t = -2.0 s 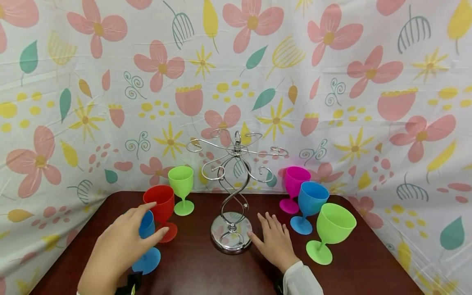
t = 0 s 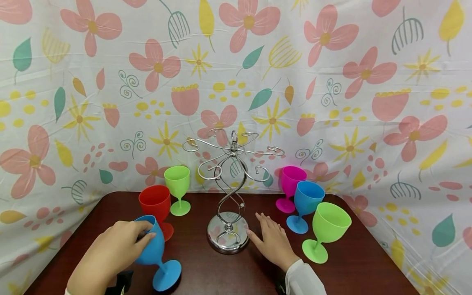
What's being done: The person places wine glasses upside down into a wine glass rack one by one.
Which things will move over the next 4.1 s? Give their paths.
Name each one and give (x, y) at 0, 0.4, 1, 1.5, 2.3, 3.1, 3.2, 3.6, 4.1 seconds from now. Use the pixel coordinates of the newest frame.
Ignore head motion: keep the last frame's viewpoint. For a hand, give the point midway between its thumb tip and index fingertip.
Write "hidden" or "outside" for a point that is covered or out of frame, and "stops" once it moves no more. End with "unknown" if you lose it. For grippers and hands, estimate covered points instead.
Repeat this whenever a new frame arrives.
blue plastic wine glass: (153, 250) (168, 243) (184, 233) (197, 232) (217, 234) (226, 236) (227, 237) (228, 237) (232, 237)
left hand: (163, 235) (171, 233) (176, 226) (184, 229) (202, 234) (215, 240) (217, 241) (223, 243) (226, 248)
right hand: (259, 223) (260, 222) (262, 223) (262, 222) (261, 222) (245, 221) (244, 221) (242, 220) (243, 217)

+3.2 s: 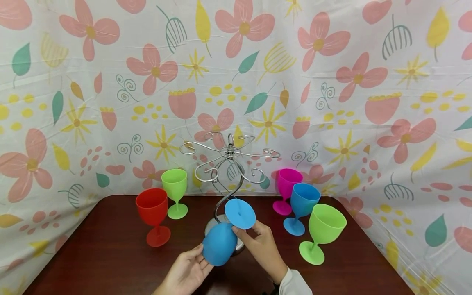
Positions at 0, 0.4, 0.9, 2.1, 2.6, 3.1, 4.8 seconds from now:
blue plastic wine glass: (223, 238) (225, 238) (229, 238) (241, 238) (243, 238) (249, 232) (250, 164)
left hand: (214, 244) (220, 246) (223, 250) (227, 240) (223, 207) (228, 203) (228, 205)
right hand: (241, 223) (238, 221) (239, 219) (251, 217) (251, 218) (258, 210) (261, 144)

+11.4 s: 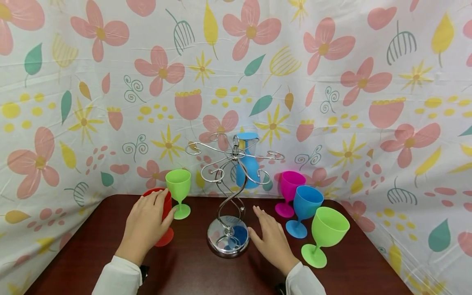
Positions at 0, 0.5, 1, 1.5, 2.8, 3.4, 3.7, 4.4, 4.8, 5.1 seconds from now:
red plastic wine glass: (163, 206) (159, 210) (161, 212) (161, 212) (189, 226) (209, 233) (221, 236) (235, 241) (239, 240) (240, 240)
left hand: (178, 201) (175, 209) (172, 211) (169, 210) (178, 219) (196, 229) (206, 232) (225, 242) (231, 243) (233, 243)

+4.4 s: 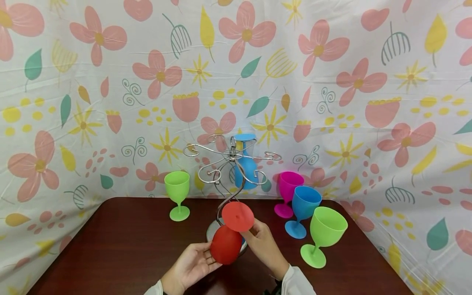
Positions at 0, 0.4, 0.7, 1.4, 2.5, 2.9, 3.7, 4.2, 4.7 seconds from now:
red plastic wine glass: (229, 238) (232, 238) (234, 238) (236, 237) (240, 239) (241, 238) (261, 207) (265, 186) (263, 182)
left hand: (223, 242) (230, 244) (232, 244) (227, 232) (230, 205) stops
right hand: (243, 221) (240, 220) (240, 220) (242, 218) (247, 220) (249, 217) (273, 185) (276, 163) (274, 160)

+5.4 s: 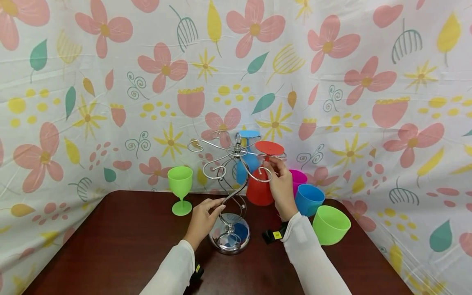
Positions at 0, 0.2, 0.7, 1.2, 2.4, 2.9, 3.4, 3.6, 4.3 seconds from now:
right hand: (273, 160) (275, 161) (279, 160) (283, 160) (279, 163) (278, 172) (265, 190) (261, 194) (256, 210)

